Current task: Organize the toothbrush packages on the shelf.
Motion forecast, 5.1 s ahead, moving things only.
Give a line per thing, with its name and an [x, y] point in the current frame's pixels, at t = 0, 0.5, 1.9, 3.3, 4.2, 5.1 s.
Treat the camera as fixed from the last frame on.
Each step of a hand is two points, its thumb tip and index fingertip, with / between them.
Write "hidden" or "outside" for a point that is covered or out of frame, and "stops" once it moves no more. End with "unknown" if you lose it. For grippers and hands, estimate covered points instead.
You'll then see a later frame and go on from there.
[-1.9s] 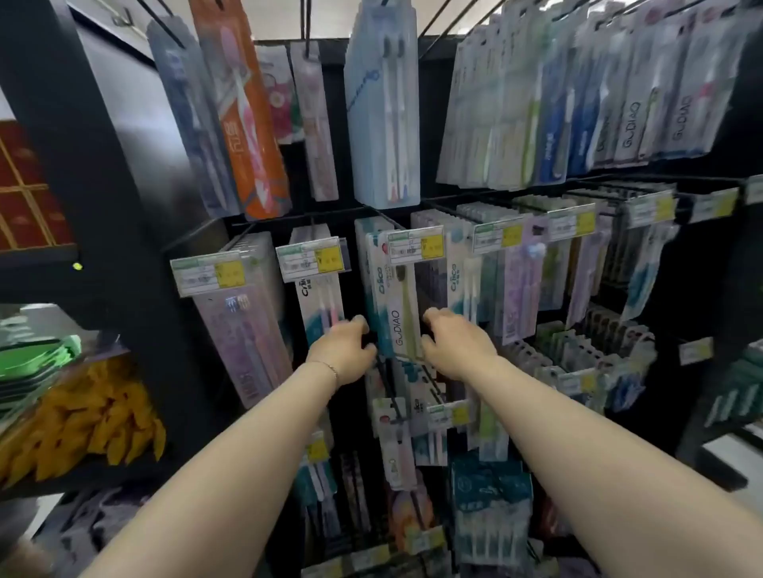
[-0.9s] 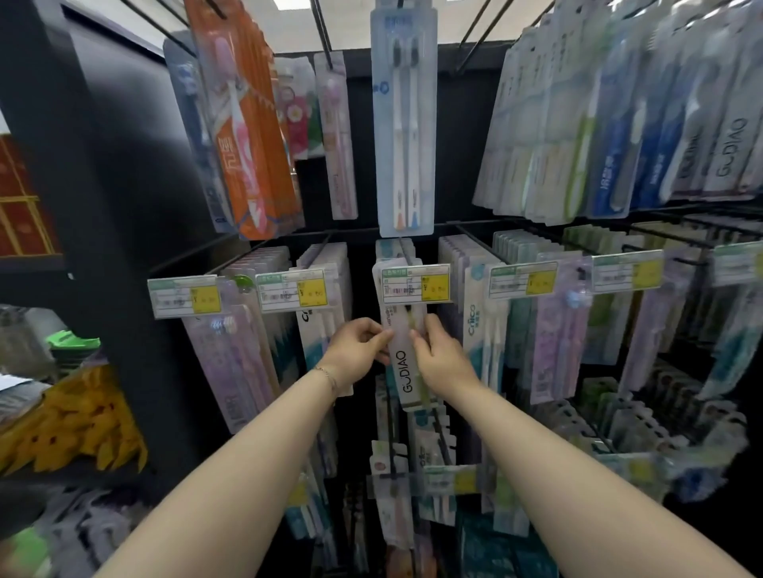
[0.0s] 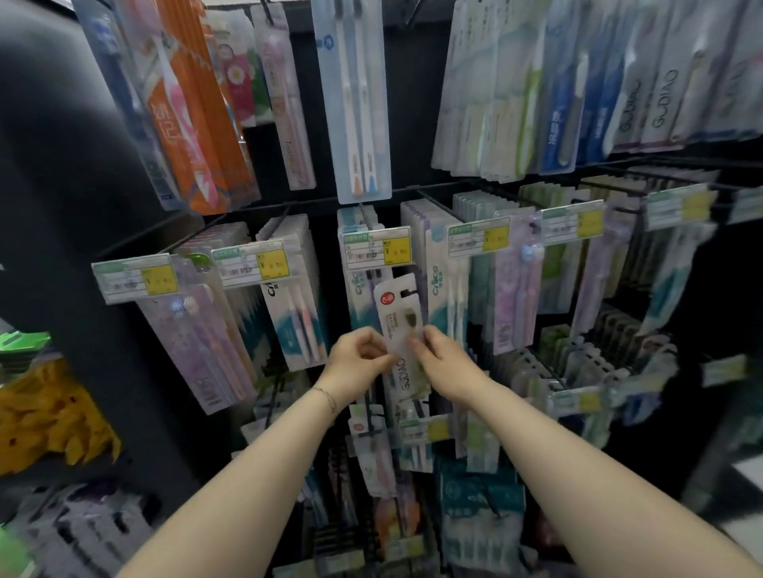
white GUDIAO toothbrush package: [403, 337] [520, 328] [700, 259] [687, 248] stops
white and teal Cnice twin toothbrush package: [670, 280] [670, 280] [665, 241] [667, 242] [666, 266] [665, 291]
left hand: [395, 357]/[389, 354] [515, 342]/[506, 340] [715, 259]/[708, 255] [684, 270]/[678, 259] [657, 246]/[659, 252] [654, 295]/[648, 298]
right hand: [407, 335]/[407, 345] [531, 325]/[534, 341] [730, 244]/[720, 246] [698, 259]/[693, 256] [680, 239]/[676, 233] [678, 281]/[696, 283]

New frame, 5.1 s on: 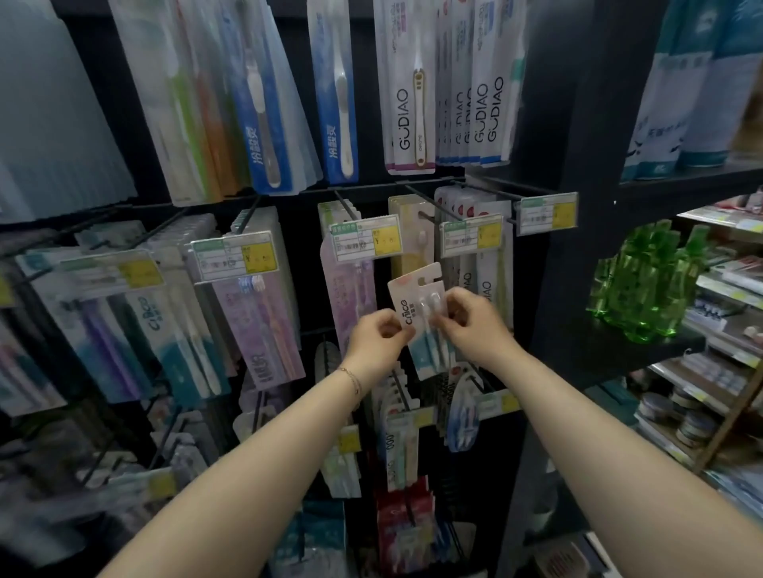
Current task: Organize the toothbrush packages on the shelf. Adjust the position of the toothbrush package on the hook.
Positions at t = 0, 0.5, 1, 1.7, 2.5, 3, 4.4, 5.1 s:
white and teal Cnice twin toothbrush package: [424, 322] [346, 353] [167, 385] outside outside outside outside outside
purple twin toothbrush package: hidden outside outside outside outside hidden outside [20, 522]
left hand: [411, 327]/[410, 329] [336, 366]/[341, 357] [125, 402]/[128, 401] outside outside outside outside outside/[4, 548]
right hand: [429, 312]/[436, 317] [356, 348]/[348, 341] [162, 382]/[168, 377] outside outside outside outside [38, 510]/[28, 537]

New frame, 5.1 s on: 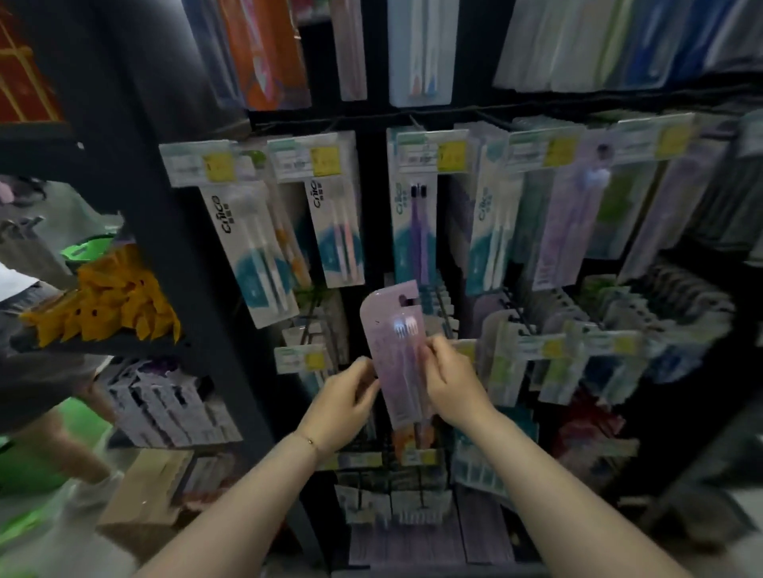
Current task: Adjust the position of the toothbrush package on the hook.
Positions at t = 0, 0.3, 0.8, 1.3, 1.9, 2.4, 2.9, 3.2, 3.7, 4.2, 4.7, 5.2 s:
purple twin toothbrush package: [399, 355] [454, 377] [518, 401] [532, 369] [539, 365] [542, 362] [543, 364] [542, 365] [538, 361] [531, 359] stops
green and white single toothbrush package: [467, 355] [467, 355] [467, 355] [467, 355] [467, 355] [467, 355] [534, 309] [526, 314] [512, 367] [521, 389] [548, 403] [592, 363]
left hand: [382, 381]/[387, 371] [433, 397]/[435, 379] [484, 419]/[488, 413] [500, 386]/[502, 385] [484, 376]/[485, 368] [496, 362]/[499, 362] [489, 354]/[490, 353] [484, 360]/[487, 360] [466, 380]/[461, 385] [470, 398]/[463, 406] [484, 410]/[485, 410] [505, 368]/[507, 363]
right hand: [420, 347]/[418, 364] [464, 369]/[463, 386] [513, 405]/[515, 418] [529, 368]/[518, 376] [537, 370]/[528, 378] [537, 371]/[527, 381] [533, 373]/[528, 385] [533, 373]/[531, 388] [533, 373]/[523, 379] [503, 414]/[493, 396] [513, 416]/[513, 419] [535, 372]/[535, 373]

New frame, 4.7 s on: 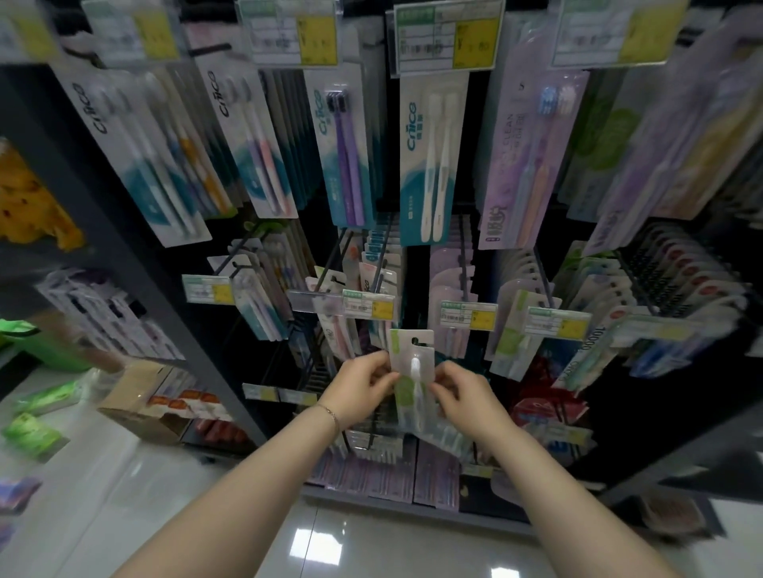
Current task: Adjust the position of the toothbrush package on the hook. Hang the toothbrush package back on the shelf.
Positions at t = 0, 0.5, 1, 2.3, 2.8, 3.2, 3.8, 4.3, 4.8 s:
green and white single toothbrush package: [414, 381] [425, 340] [492, 264] [714, 163] [726, 152] [745, 143] [708, 163] [699, 164] [710, 172]
purple twin toothbrush package: [644, 167] [644, 167] [644, 167] [622, 194] [638, 180] [648, 175] [629, 175] [624, 127] [624, 119]
left hand: [397, 373]/[400, 373] [412, 333]/[414, 328] [473, 260]/[473, 256] [659, 149]/[640, 143] [650, 139]/[640, 158] [660, 132]/[647, 152] [650, 136]/[640, 156] [643, 149]/[657, 149] [656, 149]/[670, 148]
right hand: [429, 385]/[429, 387] [447, 342]/[443, 343] [511, 264]/[500, 274] [731, 145]/[719, 166] [753, 132]/[748, 154] outside [738, 146]/[720, 171] [727, 153]/[716, 174] [739, 150]/[727, 172]

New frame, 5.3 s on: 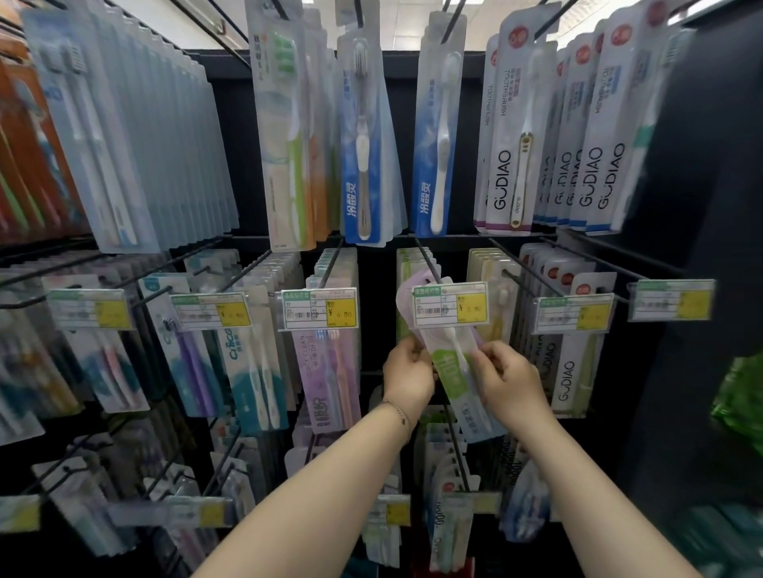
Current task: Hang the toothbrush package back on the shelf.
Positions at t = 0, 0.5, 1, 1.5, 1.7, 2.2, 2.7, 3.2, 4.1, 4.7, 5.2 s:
green and white single toothbrush package: [460, 364] [462, 367] [450, 365] [422, 372] stops
purple twin toothbrush package: [412, 312] [414, 351] [401, 389] [377, 405] [365, 408] [310, 423] [251, 481] [256, 568] [284, 554] [302, 537] [300, 524]
left hand: [427, 347]/[437, 344] [397, 343]/[402, 355] [388, 373]/[383, 396] [365, 397]/[369, 399] [348, 403]/[358, 398] [301, 439]/[309, 415] [249, 491]/[262, 462] outside/[263, 556] [276, 567]/[290, 562] [294, 538]/[307, 537] [294, 520]/[294, 511]
right hand: [473, 351]/[471, 366] [473, 348]/[470, 365] [463, 350]/[459, 359] [397, 405]/[395, 400] [384, 411]/[382, 415] [332, 433]/[342, 409] [281, 485]/[300, 455] outside/[294, 560] [305, 564]/[313, 560] [326, 537]/[331, 523] [318, 530]/[328, 518]

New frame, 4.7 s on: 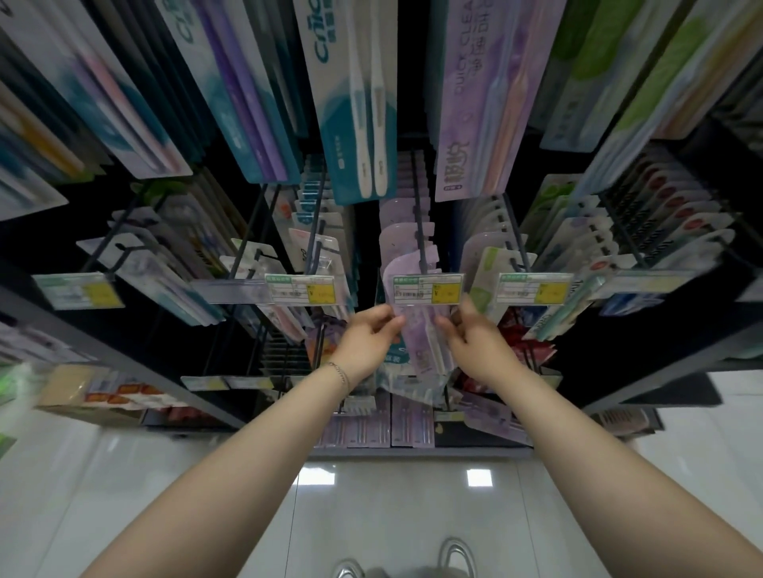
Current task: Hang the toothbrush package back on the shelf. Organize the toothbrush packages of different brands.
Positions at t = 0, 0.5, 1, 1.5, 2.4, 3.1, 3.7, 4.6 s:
purple twin toothbrush package: [417, 316] [408, 303] [411, 309] stops
green and white single toothbrush package: [494, 286] [494, 286] [494, 286] [493, 294] [508, 311] [492, 335] [501, 360] [634, 211]
left hand: [400, 316]/[412, 315] [395, 300]/[390, 292] [439, 348]/[436, 346] [474, 313]/[464, 293] [485, 305]/[488, 292] [478, 336]/[480, 331] [484, 367]/[489, 352] [603, 197]/[599, 209]
right hand: [437, 316]/[438, 303] [424, 309]/[429, 298] [500, 341]/[509, 345] [508, 308]/[505, 291] [524, 297]/[508, 286] [502, 319]/[504, 331] [510, 361]/[510, 360] [663, 178]/[660, 193]

